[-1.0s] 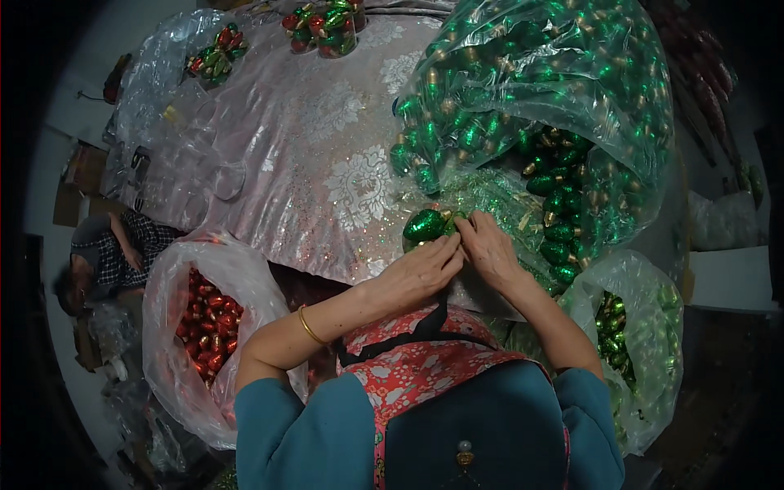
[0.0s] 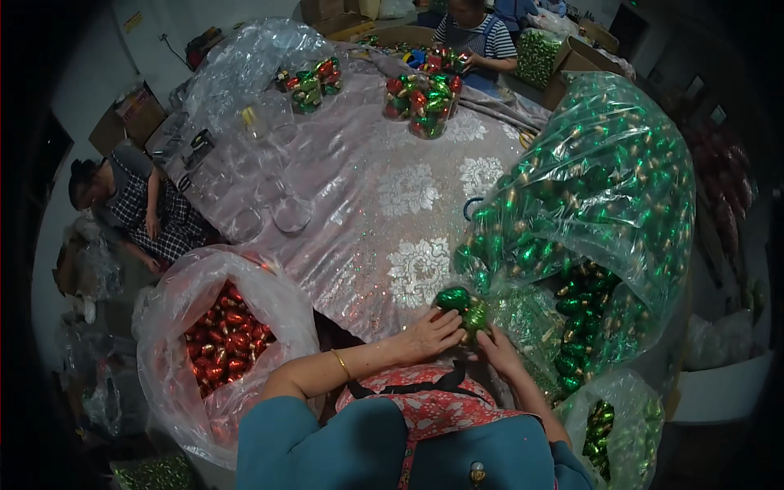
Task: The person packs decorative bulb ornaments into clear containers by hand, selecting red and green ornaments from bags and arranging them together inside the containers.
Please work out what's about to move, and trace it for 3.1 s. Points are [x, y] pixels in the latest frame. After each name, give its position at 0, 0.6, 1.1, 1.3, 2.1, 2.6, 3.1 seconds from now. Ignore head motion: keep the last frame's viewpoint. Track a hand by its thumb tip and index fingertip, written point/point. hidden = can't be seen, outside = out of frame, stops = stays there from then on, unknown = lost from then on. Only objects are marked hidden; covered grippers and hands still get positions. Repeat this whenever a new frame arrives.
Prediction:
clear container filled with red and green ornaments: [459, 318] [382, 170] [395, 116] [390, 105] [397, 104] stops
empty clear plastic container: [292, 213] [292, 213] [292, 213] [292, 213] [292, 213] [447, 339] [455, 332]
left hand: [445, 338]/[462, 326] [395, 211]/[365, 192] [400, 139]/[376, 132] [398, 131]/[389, 121] [283, 217]/[277, 190] [410, 348]/[438, 334] [440, 352]/[450, 343]
right hand: [477, 333]/[479, 321] [453, 328]/[461, 327] [456, 338]/[463, 335] [454, 340]/[462, 337] [457, 318]/[462, 317] [562, 292]/[562, 283] [560, 300]/[558, 293]

